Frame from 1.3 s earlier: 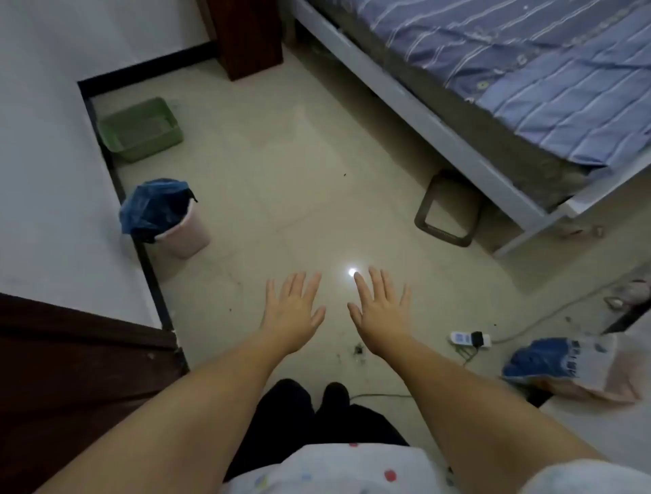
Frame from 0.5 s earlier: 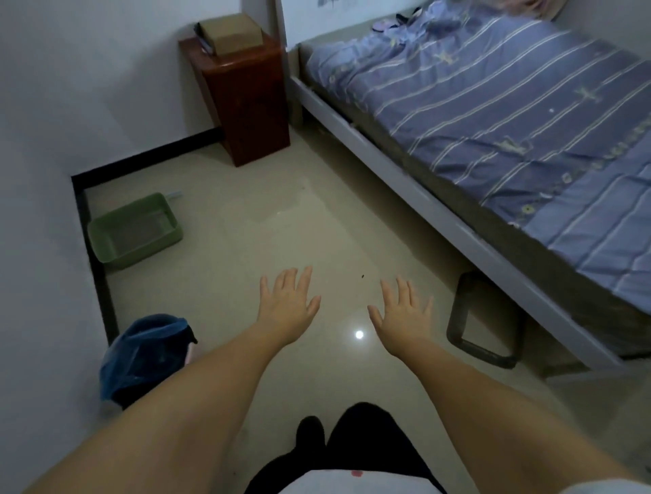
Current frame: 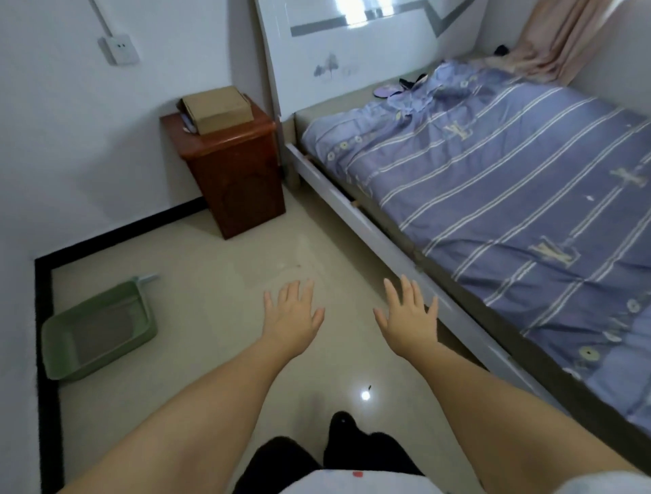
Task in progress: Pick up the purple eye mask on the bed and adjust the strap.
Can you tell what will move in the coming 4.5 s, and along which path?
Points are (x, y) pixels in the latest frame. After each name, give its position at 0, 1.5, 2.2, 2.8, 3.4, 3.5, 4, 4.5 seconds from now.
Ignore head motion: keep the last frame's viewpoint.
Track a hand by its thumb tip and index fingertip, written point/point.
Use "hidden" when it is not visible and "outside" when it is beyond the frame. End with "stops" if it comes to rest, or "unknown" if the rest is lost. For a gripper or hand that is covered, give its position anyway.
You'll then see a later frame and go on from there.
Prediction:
purple eye mask: (388, 91) (388, 91) (387, 89) (368, 61) outside outside outside outside
left hand: (320, 306)/(308, 276) (368, 90)/(368, 87) (380, 95)/(376, 98) (362, 64)/(366, 61) outside outside (292, 13)/(294, 11) outside
right hand: (375, 305)/(389, 277) (380, 97)/(385, 98) (376, 119)/(381, 118) (383, 64)/(382, 68) outside outside outside outside

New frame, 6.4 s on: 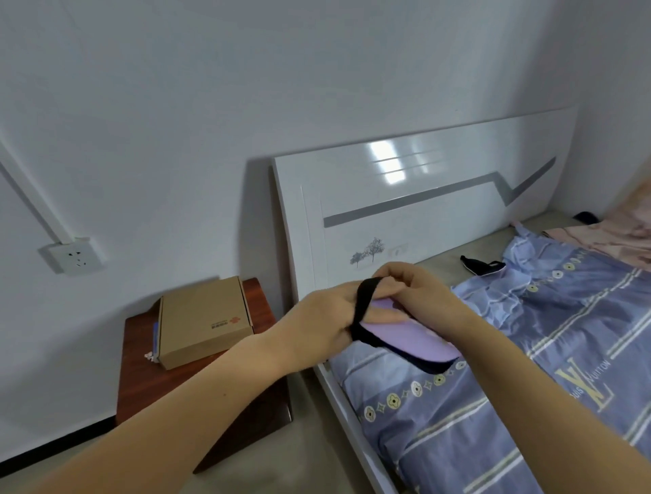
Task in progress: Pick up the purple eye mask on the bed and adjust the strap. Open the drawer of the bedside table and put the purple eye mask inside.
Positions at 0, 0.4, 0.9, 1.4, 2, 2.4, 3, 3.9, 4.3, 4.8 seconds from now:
purple eye mask: (407, 336) (378, 322) (294, 319) (249, 350) (234, 430) (280, 391) (271, 395) (208, 432) (195, 437) (198, 436)
wooden bedside table drawer: (226, 392) (226, 392) (226, 392) (226, 392) (226, 392) (229, 398) (225, 403) (250, 421) stops
left hand: (375, 322)/(407, 308) (357, 308)/(376, 288) (257, 333)/(275, 297) (225, 313)/(228, 323) (219, 394)/(217, 395) (171, 424)/(158, 419) (150, 443)/(149, 428) (190, 429)/(192, 423) (172, 444)/(172, 446) (192, 416)/(198, 412)
right hand: (383, 287)/(373, 295) (390, 281)/(370, 289) (294, 295)/(284, 287) (249, 330)/(228, 327) (221, 401)/(220, 414) (275, 379)/(279, 378) (268, 382)/(272, 387) (207, 415)/(208, 417) (207, 420)/(204, 418) (237, 388)/(246, 385)

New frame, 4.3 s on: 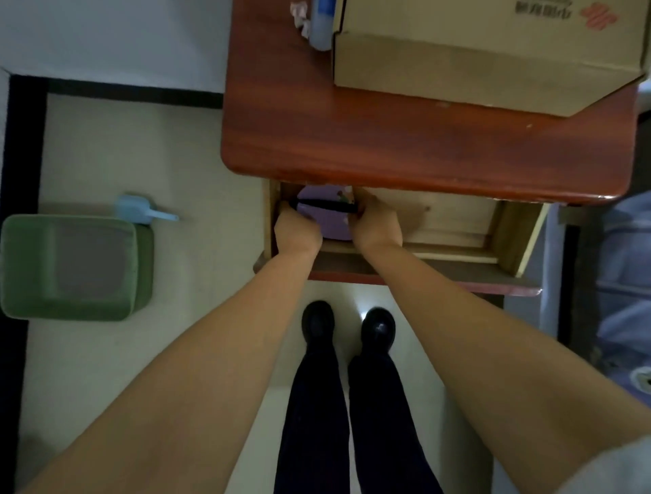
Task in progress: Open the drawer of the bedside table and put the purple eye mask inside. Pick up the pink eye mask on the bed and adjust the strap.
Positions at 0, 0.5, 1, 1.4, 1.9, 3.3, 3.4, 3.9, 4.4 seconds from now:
left hand: (299, 215)/(296, 213) (379, 251)/(383, 234) outside outside outside unknown
right hand: (355, 208)/(350, 198) (497, 243)/(499, 231) outside outside outside unknown

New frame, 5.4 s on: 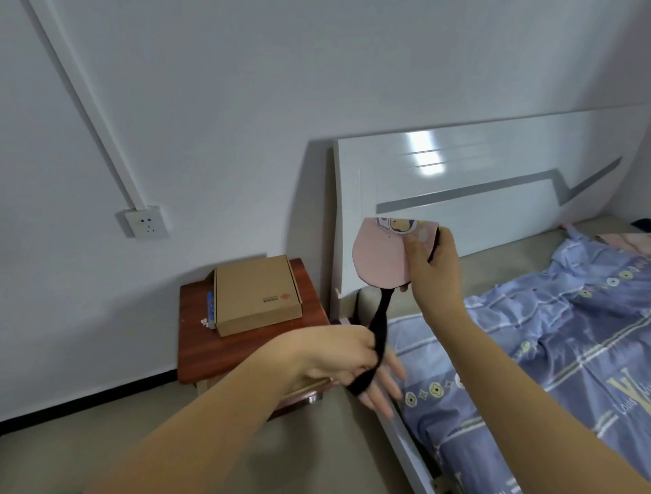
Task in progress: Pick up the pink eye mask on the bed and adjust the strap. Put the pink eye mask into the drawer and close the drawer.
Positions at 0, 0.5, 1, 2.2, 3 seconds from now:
pink eye mask with black backing: (389, 252) (400, 337) (399, 324) (279, 380) (276, 372)
left hand: (377, 352)/(395, 363) (398, 320)/(418, 312) (373, 318)/(398, 305) (263, 384)/(264, 381) (248, 407)/(259, 408)
right hand: (411, 236)/(411, 238) (372, 305)/(361, 301) (366, 271)/(360, 277) (293, 382)/(292, 377) (292, 383)/(288, 392)

